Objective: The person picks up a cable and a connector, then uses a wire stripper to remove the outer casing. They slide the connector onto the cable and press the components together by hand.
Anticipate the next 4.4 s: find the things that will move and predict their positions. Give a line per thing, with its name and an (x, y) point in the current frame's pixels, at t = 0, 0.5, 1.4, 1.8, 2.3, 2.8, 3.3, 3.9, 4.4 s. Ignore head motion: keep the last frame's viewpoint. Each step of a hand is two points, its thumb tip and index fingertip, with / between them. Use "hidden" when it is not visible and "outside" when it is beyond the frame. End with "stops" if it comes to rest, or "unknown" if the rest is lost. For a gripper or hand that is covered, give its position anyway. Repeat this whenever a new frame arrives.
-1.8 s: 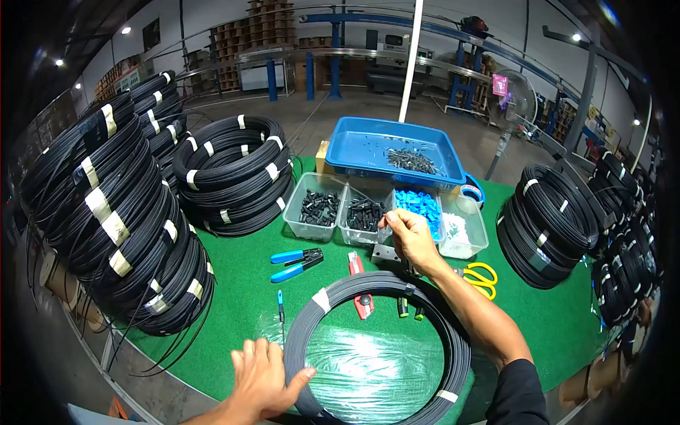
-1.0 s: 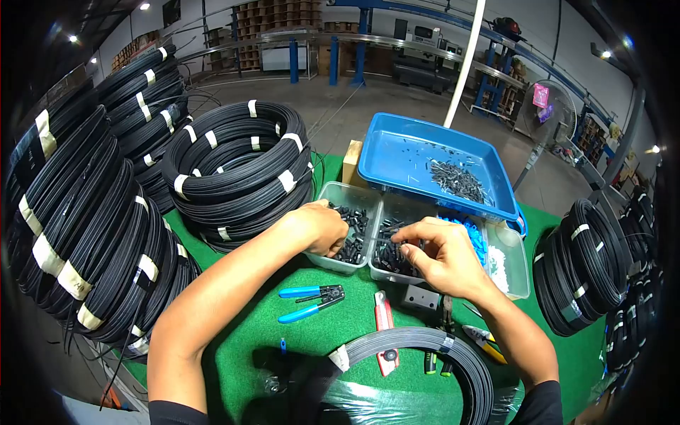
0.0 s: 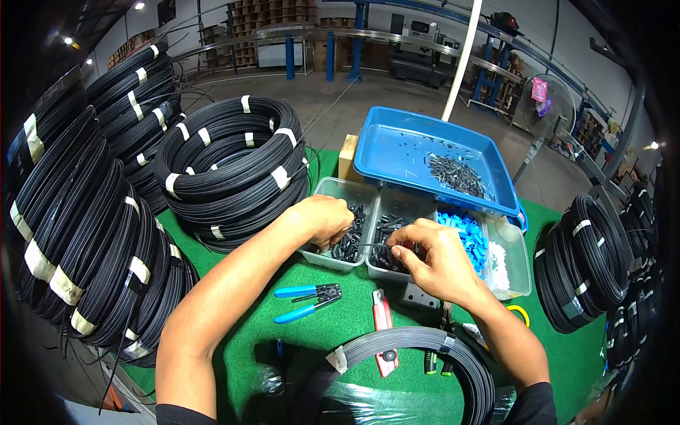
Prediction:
black cable end: (385, 245) (454, 250) (409, 245) (396, 240) (396, 238) (408, 242) (402, 240) stops
left hand: (320, 247)/(329, 243) (366, 232)/(385, 222) (318, 217)/(333, 210) (336, 233)/(338, 228) (331, 224)/(341, 221) (323, 230)/(324, 232) (339, 225)/(340, 225) (340, 203)/(342, 205) (345, 213)/(359, 209)
right hand: (397, 252)/(394, 245) (467, 261)/(466, 254) (424, 251)/(420, 246) (409, 247)/(408, 242) (409, 245)/(408, 240) (421, 246)/(419, 241) (413, 247)/(412, 241) stops

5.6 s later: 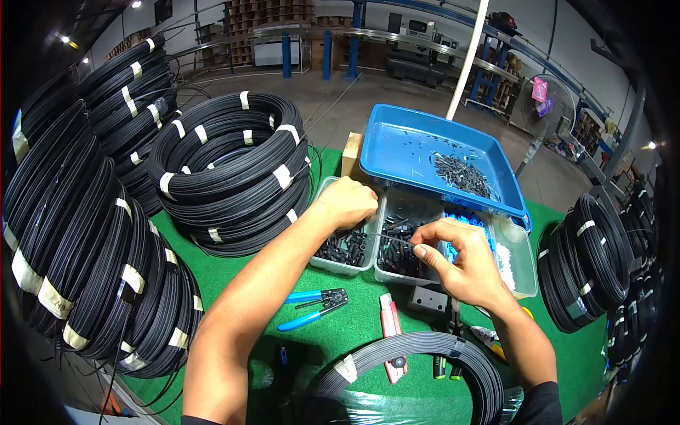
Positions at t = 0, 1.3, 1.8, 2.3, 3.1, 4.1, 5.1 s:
black cable end: (408, 242) (515, 295) (503, 334) (496, 340) (491, 356) (476, 362) (469, 410)
small black connector: hidden (458, 319) (459, 325) (465, 341) (470, 359) (487, 371) hidden
left hand: (362, 214)/(360, 211) (449, 332)/(450, 314) (449, 336)/(454, 314) (456, 353)/(459, 335) (458, 364)/(473, 351) (477, 376)/(494, 366) (454, 405)/(455, 410)
right hand: (421, 250)/(420, 243) (519, 305)/(518, 297) (512, 343)/(513, 336) (505, 349)/(506, 342) (502, 359)/(505, 353) (484, 373)/(484, 360) (501, 336)/(504, 321)

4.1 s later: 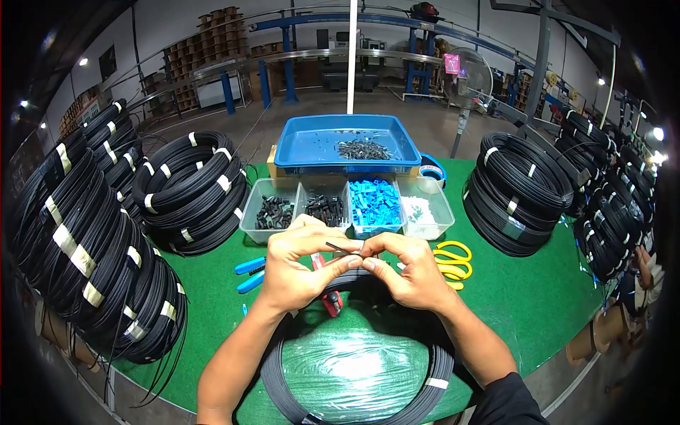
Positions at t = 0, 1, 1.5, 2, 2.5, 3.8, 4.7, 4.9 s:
black cable end: (348, 251) (380, 308) (370, 321) (346, 301) (370, 239) (366, 245) (383, 250) (389, 255)
blue-handled wire stripper: (253, 273) (253, 273) (253, 273) (251, 269) (404, 169) (410, 195) (419, 197) (438, 198)
left hand: (355, 262)/(355, 244) (363, 305)/(369, 311) (353, 326)/(356, 321) (332, 311)/(337, 304) (367, 253)/(369, 249) (365, 258)/(357, 265) (377, 258)/(368, 265) (379, 270)/(387, 259)
right hand: (368, 264)/(366, 255) (380, 238)/(379, 226) (261, 271)/(245, 255) (260, 279)/(236, 261) (411, 159)/(423, 139) (426, 179)/(416, 179) (448, 183)/(428, 160) (473, 189)/(444, 150)

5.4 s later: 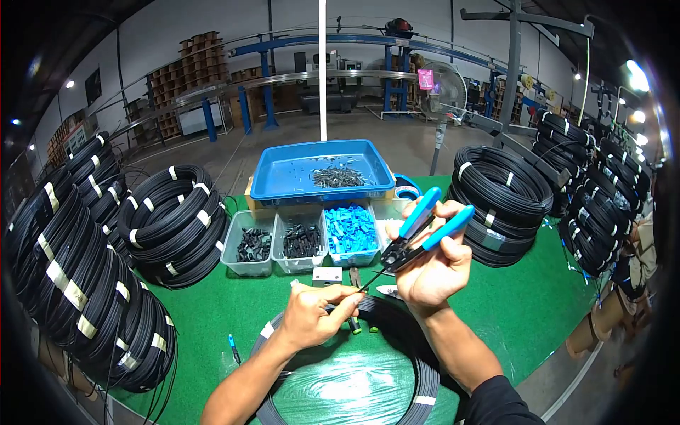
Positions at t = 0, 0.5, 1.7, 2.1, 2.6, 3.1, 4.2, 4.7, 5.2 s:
black cable end: (368, 285) (362, 282) (368, 287) (374, 304) (377, 312) (373, 306) (381, 348) (332, 346) (352, 330)
blue-handled wire stripper: (421, 233) (406, 237) (409, 242) (408, 257) (407, 264) (402, 258) (282, 264) (232, 300) (241, 302)
left hand: (358, 298)/(360, 293) (356, 294)/(359, 289) (360, 301)/(362, 295) (366, 319)/(367, 312) (370, 327)/(371, 320) (365, 320)/(369, 316) (364, 351)/(356, 346) (311, 347)/(310, 337) (333, 335)/(333, 330)
right hand: (451, 241)/(443, 208) (441, 241)/(426, 209) (446, 233)/(422, 189) (436, 238)/(415, 205) (428, 218)/(412, 214) (430, 210)/(403, 204) (275, 295)/(262, 237) (237, 319)/(212, 291) (253, 264)/(244, 250)

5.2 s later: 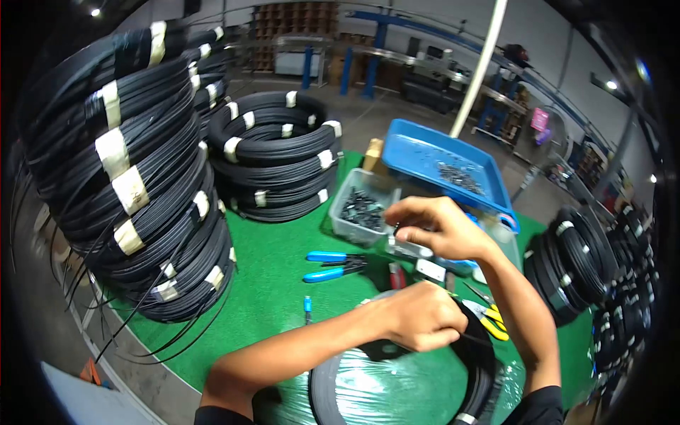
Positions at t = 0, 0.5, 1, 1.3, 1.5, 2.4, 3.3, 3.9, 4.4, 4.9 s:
black cable end: (470, 338) (473, 280) (482, 284) (488, 292) (485, 285) (489, 292) (492, 302) (475, 285) (477, 206) (473, 205)
black cable casing piece: hidden hidden hidden hidden hidden hidden (508, 297) (572, 277) (508, 188) hidden
left hand: (451, 338)/(449, 333) (465, 289)/(462, 295) (463, 292)/(462, 295) (470, 298)/(471, 299) (469, 292)/(468, 294) (470, 298)/(470, 297) (474, 308)/(478, 302) (468, 296)/(470, 294) (478, 215)/(476, 219) (476, 210)/(474, 219)
right hand: (398, 237)/(387, 217) (530, 265)/(520, 253) (513, 271)/(504, 282) (515, 276)/(503, 289) (512, 272)/(503, 286) (515, 292)/(513, 288) (517, 300)/(524, 293) (573, 285)/(574, 280) (513, 194)/(512, 189) (488, 186)/(490, 179)

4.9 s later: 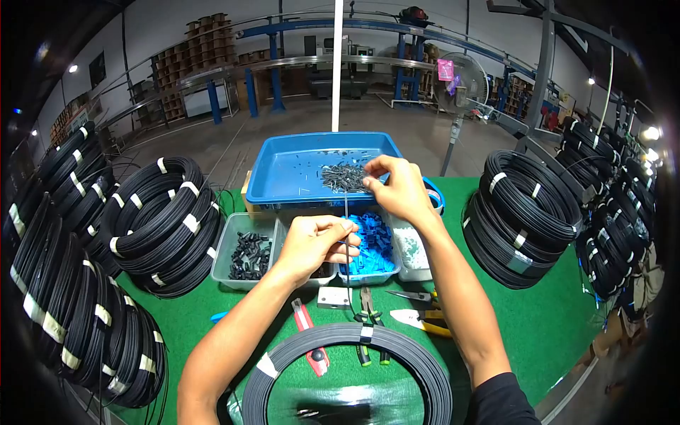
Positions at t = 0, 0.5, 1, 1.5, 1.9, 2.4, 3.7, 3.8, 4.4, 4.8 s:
black cable end: (346, 215) (364, 324) (370, 336) (339, 328) (353, 329) (354, 337) (354, 334) (351, 329) (331, 327) (349, 358)
left hand: (349, 221)/(355, 230) (359, 336)/(366, 328) (361, 348)/(362, 335) (323, 324)/(316, 313) (296, 347)/(205, 245) (294, 344)/(223, 265) (259, 345)/(221, 301) (272, 339)/(248, 293) (340, 339)/(329, 344) (343, 345)/(355, 351)
right hand: (368, 180)/(370, 169) (387, 325)/(376, 303) (436, 282)/(424, 275) (342, 336)/(334, 329) (361, 339)/(355, 337) (364, 346)/(362, 349) (364, 341)/(362, 345) (361, 338)/(355, 338) (383, 327)/(383, 299) (358, 375)/(350, 358)

